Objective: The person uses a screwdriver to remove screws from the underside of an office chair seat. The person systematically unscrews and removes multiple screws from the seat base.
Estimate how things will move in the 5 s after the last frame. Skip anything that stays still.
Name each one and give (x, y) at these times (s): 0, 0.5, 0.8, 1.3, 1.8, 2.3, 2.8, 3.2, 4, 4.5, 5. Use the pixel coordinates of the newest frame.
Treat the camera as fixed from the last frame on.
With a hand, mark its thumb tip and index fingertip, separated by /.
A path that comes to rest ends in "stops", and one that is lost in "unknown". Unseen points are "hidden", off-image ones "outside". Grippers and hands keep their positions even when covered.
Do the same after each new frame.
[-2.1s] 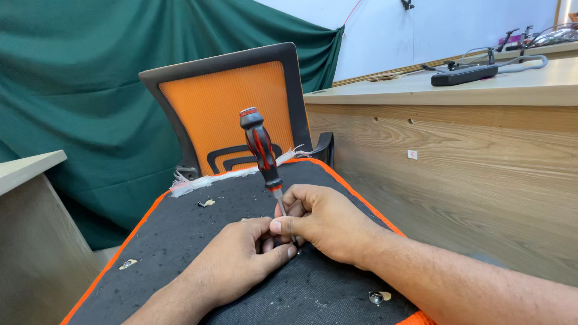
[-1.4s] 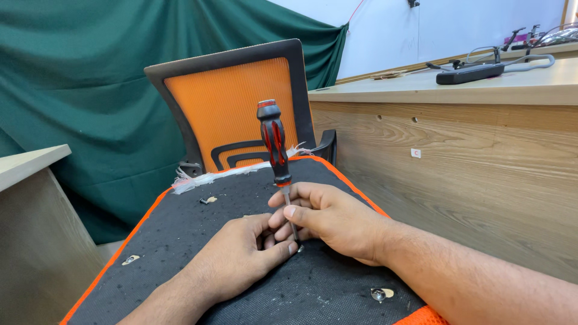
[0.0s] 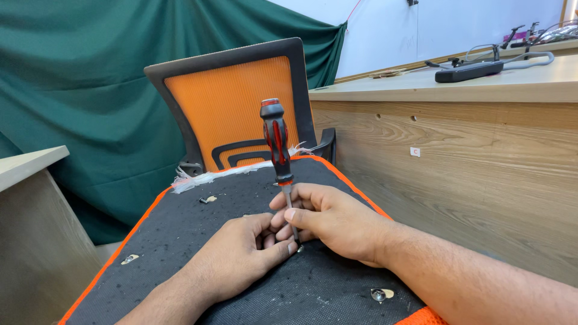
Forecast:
right hand: (289, 212)/(276, 211) (292, 207)/(280, 208) (284, 215)/(287, 214) (286, 211)/(288, 211) (288, 207)/(285, 208) (291, 209)/(288, 209) (285, 213)/(289, 215) (286, 213)/(289, 218) (289, 205)/(286, 209) (287, 208)/(285, 212) (285, 213)/(286, 217)

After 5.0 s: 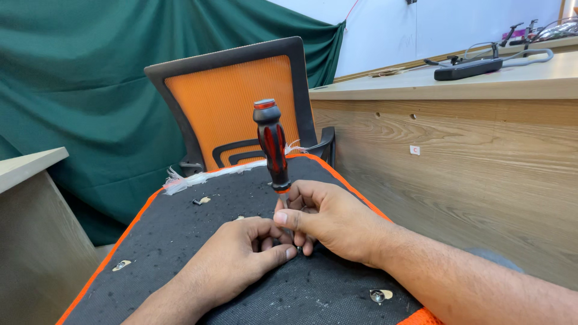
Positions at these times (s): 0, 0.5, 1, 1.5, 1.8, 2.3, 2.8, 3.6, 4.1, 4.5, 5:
red and black screwdriver: (278, 168) (280, 166) (286, 164) (276, 166) (282, 164) (278, 166) (280, 165) (288, 163) (285, 162) (289, 160) (283, 162)
left hand: (290, 256)/(286, 256) (294, 253)/(289, 258) (294, 253)/(285, 260) (287, 250)/(274, 255) stops
right hand: (280, 215)/(281, 218) (282, 211)/(283, 215) (282, 212)/(290, 214) (282, 212)/(284, 218) (282, 206)/(280, 216) (281, 209)/(276, 217) (283, 206)/(281, 214) (287, 200)/(279, 203) (288, 201)/(279, 211) stops

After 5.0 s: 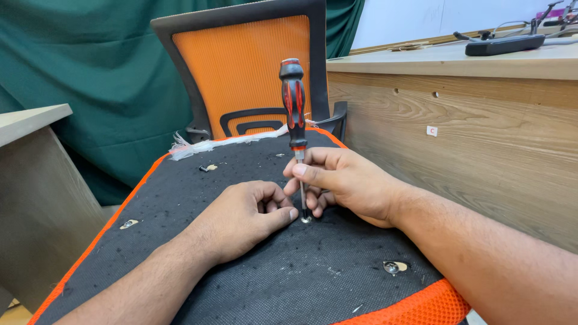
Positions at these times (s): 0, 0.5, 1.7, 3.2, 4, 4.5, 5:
right hand: (298, 168)/(291, 176) (299, 170)/(290, 181) (296, 176)/(296, 182) (294, 180)/(292, 188) (290, 187)/(294, 189) (294, 180)/(288, 184) (299, 172)/(292, 179)

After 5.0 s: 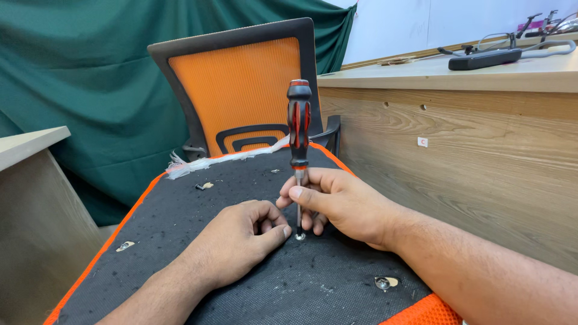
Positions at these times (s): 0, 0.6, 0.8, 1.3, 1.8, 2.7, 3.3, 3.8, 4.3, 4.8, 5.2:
red and black screwdriver: (299, 148) (298, 149) (292, 148) (289, 149) (295, 148) (368, 123) (352, 130) (368, 127) (352, 126) (349, 124) (354, 125)
small silver screw: (301, 237) (301, 236) (300, 236) (300, 237) (301, 237) (174, 267) stops
left hand: (290, 233)/(280, 239) (291, 234)/(276, 238) (291, 233)/(276, 241) (291, 232)/(278, 238) (292, 231)/(277, 239) (279, 231)/(269, 233) (274, 222)/(267, 222) (296, 223)/(282, 221) (335, 200)/(329, 189) (350, 190)/(344, 189) (346, 186)/(338, 186)
right hand: (293, 189)/(286, 196) (294, 191)/(286, 199) (289, 202)/(298, 203) (288, 203)/(296, 203) (285, 204)/(290, 207) (342, 145)/(338, 157) (333, 161)/(331, 170) (346, 151)/(342, 159) (336, 153)/(336, 161) (338, 153)/(338, 160) (338, 150)/(338, 146)

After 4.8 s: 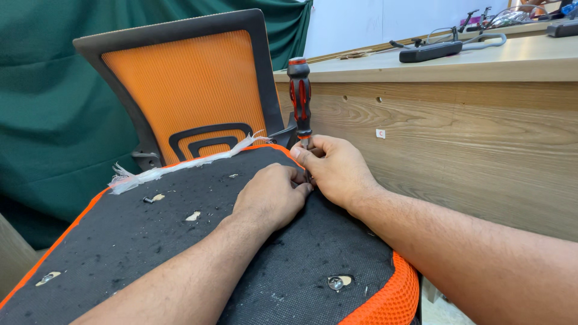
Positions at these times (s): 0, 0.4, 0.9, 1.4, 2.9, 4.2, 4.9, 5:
red and black screwdriver: (303, 120) (307, 121) (302, 116) (284, 122) (289, 116) (300, 118) stops
left hand: (309, 188)/(304, 187) (305, 184)/(298, 185) (310, 188)/(302, 185) (304, 187)/(299, 182) (313, 185)/(300, 184) (313, 191)/(297, 197) (318, 187)/(301, 188) (317, 188)/(301, 188)
right hand: (294, 151)/(295, 158) (293, 148)/(294, 144) (285, 123)/(290, 122) (278, 132)/(270, 131) (283, 132)/(296, 126) (299, 153)/(296, 162) (293, 141)/(289, 153) (291, 142)/(291, 148)

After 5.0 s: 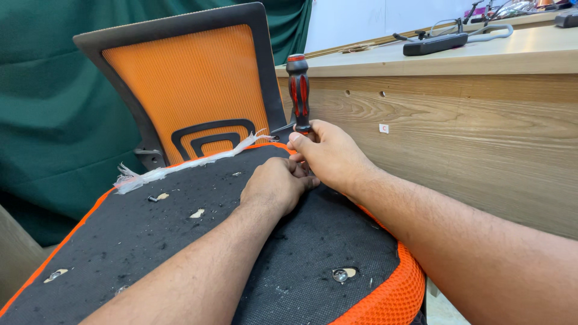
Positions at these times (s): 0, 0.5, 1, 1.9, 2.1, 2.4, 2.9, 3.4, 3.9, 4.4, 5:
left hand: (320, 183)/(304, 184) (317, 182)/(307, 181) (317, 176)/(311, 170) (310, 175)/(311, 172) (311, 174)/(307, 175) (310, 174)/(306, 175) (312, 174)/(304, 174) (304, 168)/(302, 166) (309, 172)/(309, 171) stops
right hand: (293, 137)/(293, 143) (296, 121)/(303, 118) (299, 124)/(295, 129) (302, 121)/(299, 131) (303, 123)/(298, 125) (302, 123)/(299, 131) (298, 127)/(294, 131) (296, 127)/(290, 129) (299, 124)/(292, 128) (298, 122)/(292, 126) (294, 121)/(291, 132)

